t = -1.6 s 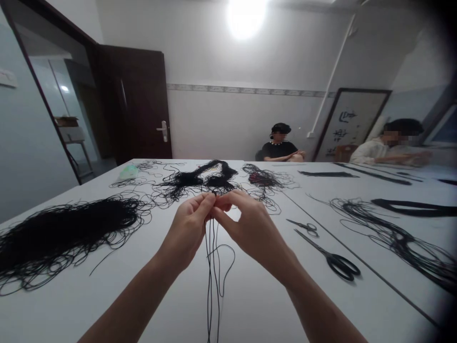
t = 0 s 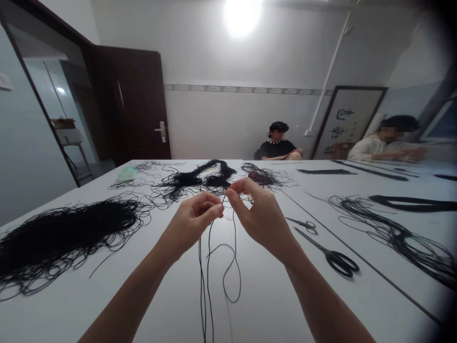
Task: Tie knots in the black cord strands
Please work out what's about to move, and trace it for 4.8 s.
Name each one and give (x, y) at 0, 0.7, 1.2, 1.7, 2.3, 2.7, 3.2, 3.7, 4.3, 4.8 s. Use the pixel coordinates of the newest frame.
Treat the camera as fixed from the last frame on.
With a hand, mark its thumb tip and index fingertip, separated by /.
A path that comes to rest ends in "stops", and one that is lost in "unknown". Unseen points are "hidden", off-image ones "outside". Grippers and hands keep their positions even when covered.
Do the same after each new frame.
knotted black cord strands: (218, 214) (201, 235) (201, 236) (200, 232) (202, 230) (205, 238) (217, 247) (213, 249) (211, 249) (210, 248)
left hand: (224, 205)/(223, 213) (204, 220)/(204, 220) (206, 223)/(204, 225) (204, 221)/(202, 225) (204, 219)/(204, 220) (206, 223)/(207, 227) (202, 229)/(211, 233) (212, 240)/(213, 243) (210, 237)/(209, 243) (209, 237)/(209, 243)
right hand: (228, 191)/(229, 197) (207, 219)/(209, 219) (209, 218)/(210, 221) (209, 217)/(208, 220) (209, 215)/(208, 217) (207, 224)/(203, 225) (213, 235)/(213, 238) (216, 238)/(211, 239) (210, 244)/(211, 249) (210, 248)/(210, 253)

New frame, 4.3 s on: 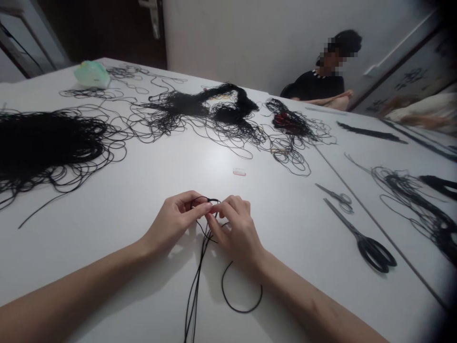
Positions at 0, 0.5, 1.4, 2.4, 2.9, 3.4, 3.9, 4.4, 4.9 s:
knotted black cord strands: (210, 219) (208, 218) (218, 223) (218, 216) (215, 216) (211, 215) (215, 222) (217, 222) (214, 216)
left hand: (212, 203)/(208, 210) (209, 203)/(209, 211) (212, 211)/(210, 217) (211, 206)/(210, 212) (212, 208)/(213, 212) (209, 207)/(211, 212) (213, 210)/(214, 213) (215, 215)/(216, 220) (213, 210)/(211, 216)
right hand: (210, 212)/(210, 217) (209, 216)/(207, 223) (219, 209)/(217, 211) (221, 212)/(223, 205) (213, 211)/(212, 220) (211, 216)/(211, 229) (222, 206)/(219, 209) (225, 205)/(221, 210) (211, 214)/(217, 220)

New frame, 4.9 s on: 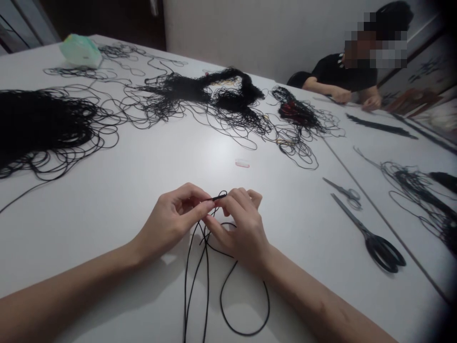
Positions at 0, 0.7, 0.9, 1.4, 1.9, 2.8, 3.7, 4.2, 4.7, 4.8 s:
right hand: (211, 208)/(217, 215) (214, 214)/(216, 232) (210, 214)/(213, 229) unknown

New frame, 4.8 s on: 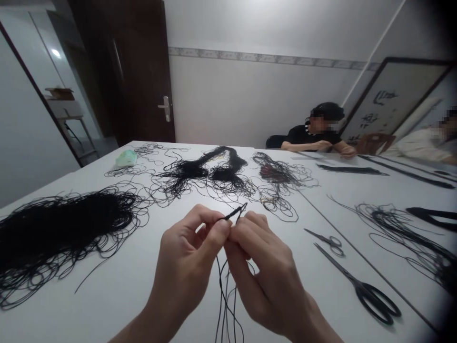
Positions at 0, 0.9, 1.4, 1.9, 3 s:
knotted black cord strands: (228, 222) (214, 261) outside hidden (170, 269)
left hand: (227, 219)/(230, 234) (181, 215)/(174, 242) (48, 246)/(46, 319) unknown
right hand: (231, 241)/(238, 266) (253, 197)/(249, 216) outside (173, 308)/(170, 329) (175, 219)/(183, 228)

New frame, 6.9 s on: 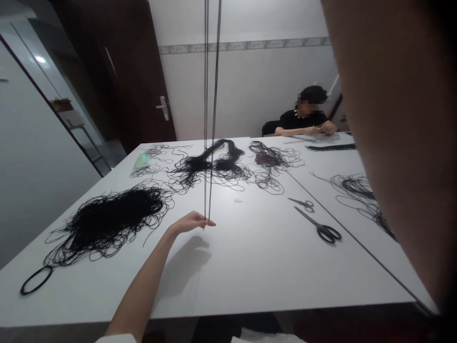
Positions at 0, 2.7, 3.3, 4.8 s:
knotted black cord strands: (211, 124) (229, 202) (232, 193) (228, 195)
left hand: (211, 223)/(214, 224) (204, 264)/(215, 252) (225, 186)/(229, 185) (224, 189)/(227, 196)

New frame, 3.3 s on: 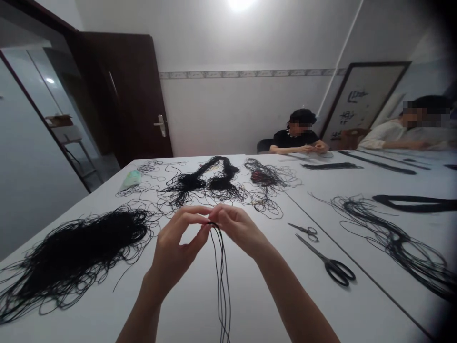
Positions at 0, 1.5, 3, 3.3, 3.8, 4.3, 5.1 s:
knotted black cord strands: (216, 236) (213, 234) (208, 225) (214, 226) (212, 224) (216, 230) (215, 221)
left hand: (208, 226)/(211, 226) (209, 226)/(213, 236) (206, 216)/(206, 219) (214, 222)/(214, 226) (211, 220)/(209, 227) (215, 227)/(213, 234) (211, 217)/(212, 219)
right hand: (220, 212)/(210, 223) (218, 220)/(219, 234) (217, 224)/(214, 228) (220, 216)/(218, 220) (218, 216)/(219, 216) (216, 218)/(215, 219) (213, 214)/(213, 219)

